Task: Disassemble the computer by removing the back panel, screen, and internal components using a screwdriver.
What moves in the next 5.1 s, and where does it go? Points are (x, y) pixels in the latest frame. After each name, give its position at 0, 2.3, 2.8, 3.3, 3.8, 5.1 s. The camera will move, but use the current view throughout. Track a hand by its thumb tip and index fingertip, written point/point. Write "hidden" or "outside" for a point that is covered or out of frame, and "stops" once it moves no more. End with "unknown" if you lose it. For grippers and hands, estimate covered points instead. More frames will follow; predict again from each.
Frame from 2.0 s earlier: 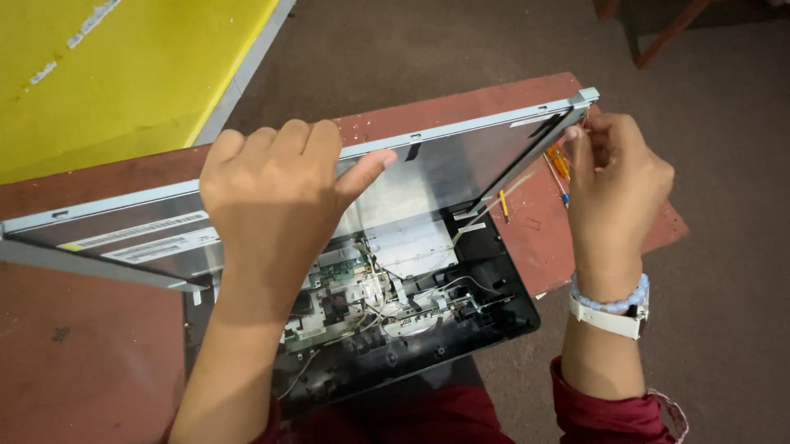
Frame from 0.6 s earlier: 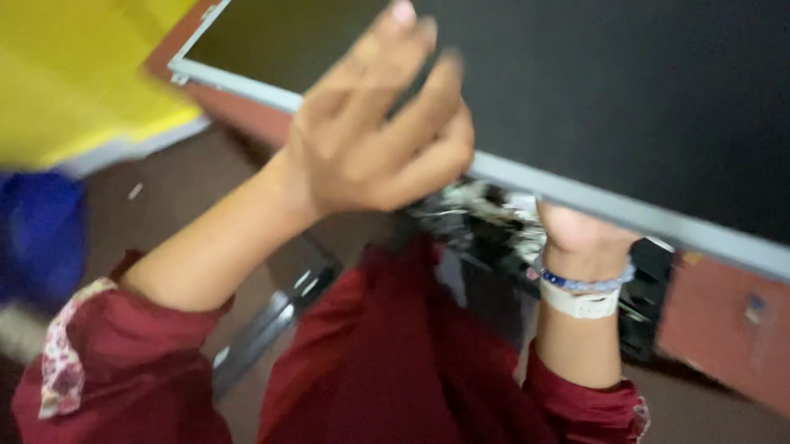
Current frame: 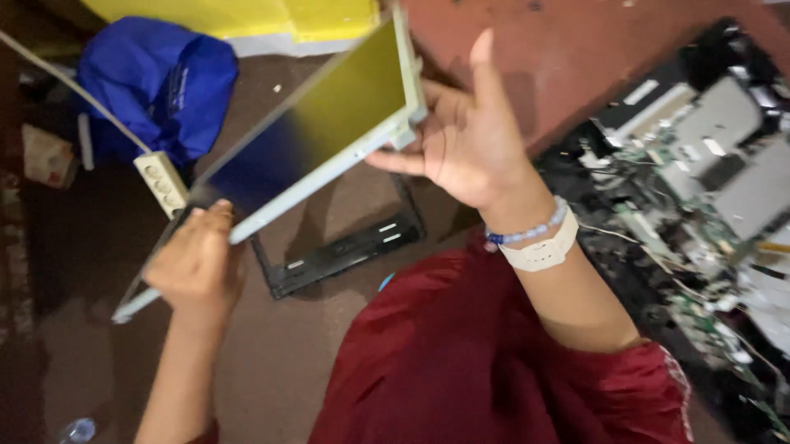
silver-framed LCD screen panel: (296, 154) hidden (450, 208) stops
open black computer chassis: (704, 210) (704, 210) (704, 210) (704, 210) (695, 215) (696, 242)
thin pale wire bundle: hidden (775, 283) (775, 283) (775, 283) (775, 283) (742, 282)
thick beige display cable: (626, 237) (626, 237) (626, 237) (626, 237) (626, 237) (665, 241)

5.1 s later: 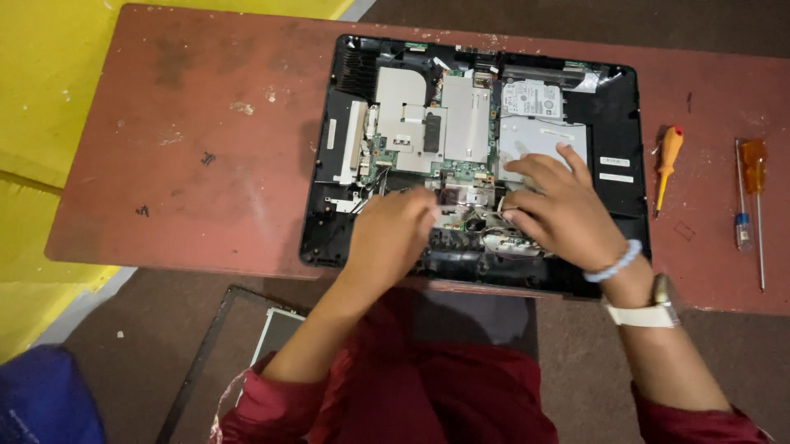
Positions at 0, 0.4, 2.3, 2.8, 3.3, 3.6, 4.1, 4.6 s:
thin pale wire bundle: (518, 197) hidden (221, 272) (141, 320) (173, 153) (194, 47) stops
thick beige display cable: (447, 222) (274, 231) (310, 268) stops
left hand: (432, 218)/(431, 212) (182, 245)/(198, 245) (251, 300)/(233, 270) (156, 345)/(159, 336) unknown
right hand: (504, 214)/(509, 208) (520, 263)/(500, 249) unknown

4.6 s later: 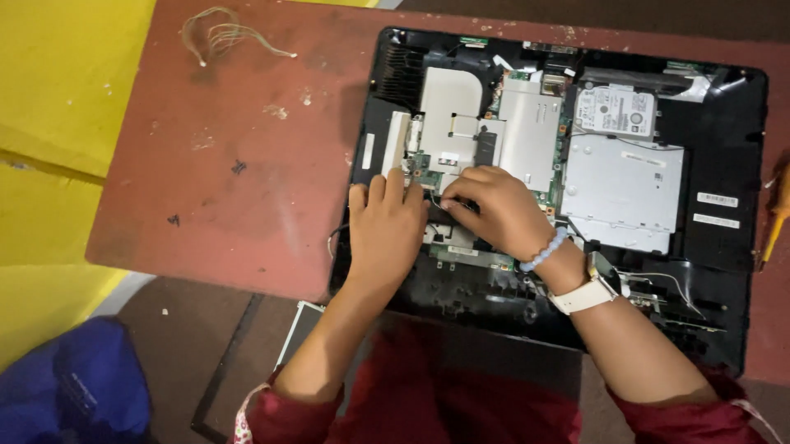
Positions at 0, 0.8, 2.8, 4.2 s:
long amber-handled screwdriver: hidden hidden outside (587, 220)
left hand: (422, 200)/(411, 202) (420, 202)/(415, 204) (535, 292)/(532, 256) (534, 252)/(544, 236)
right hand: (447, 204)/(449, 204) (434, 235)/(445, 232) outside (577, 238)/(583, 203)

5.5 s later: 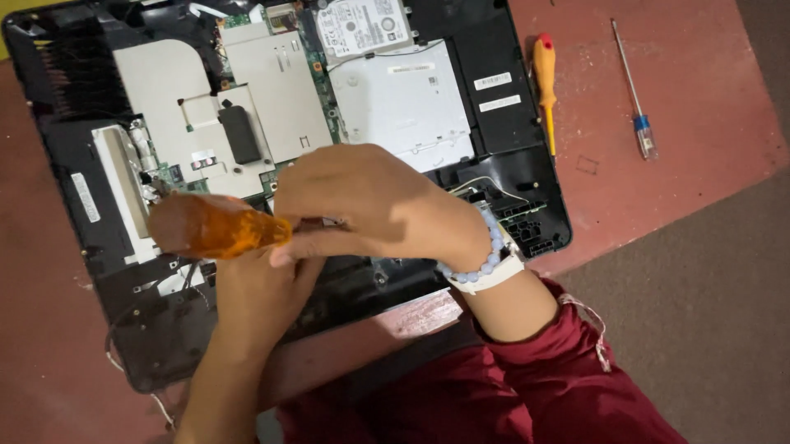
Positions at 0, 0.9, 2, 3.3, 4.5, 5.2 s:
long amber-handled screwdriver: (253, 232) (319, 207) (329, 184) (224, 171) outside outside
left hand: (319, 232)/(300, 232) (330, 229)/(317, 236) (328, 234)/(308, 235) (295, 229)/(287, 238) outside outside
right hand: (275, 263)/(293, 243) (291, 265)/(268, 232) (283, 245)/(271, 225) (289, 160)/(278, 148) (61, 414)/(10, 408) outside

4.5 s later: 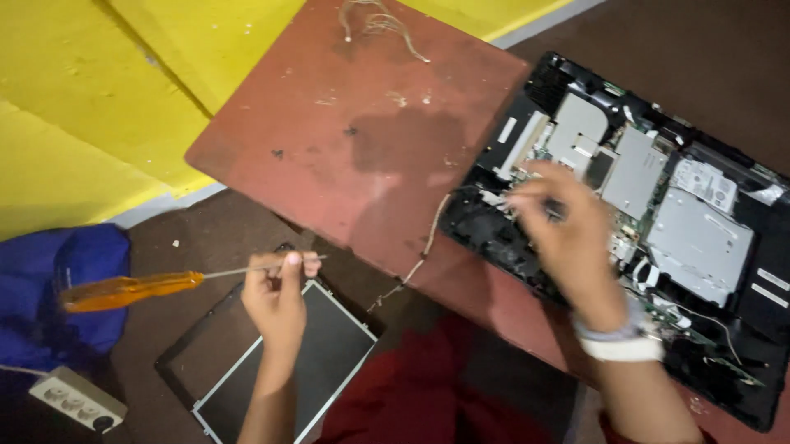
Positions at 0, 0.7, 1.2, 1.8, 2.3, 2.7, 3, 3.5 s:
long amber-handled screwdriver: (185, 281) (146, 282) (442, 121) (541, 162) (542, 167) (574, 175) (604, 178) hidden
tiny screw: (323, 257) (364, 157) (387, 157) (418, 157) stops
left hand: (295, 254)/(294, 263) (248, 252)/(253, 263) (507, 198)/(496, 203) (567, 204)/(551, 209) (566, 204)/(553, 205) (566, 206)/(554, 207) (572, 210)/(556, 211) (574, 216)/(583, 203)
right hand: (509, 192)/(523, 169) (369, 178)/(360, 163) (569, 196)/(565, 183) (580, 204)/(569, 196) (580, 205)/(569, 195) (678, 144)/(706, 106) (655, 118)/(645, 101) (762, 117)/(707, 157)

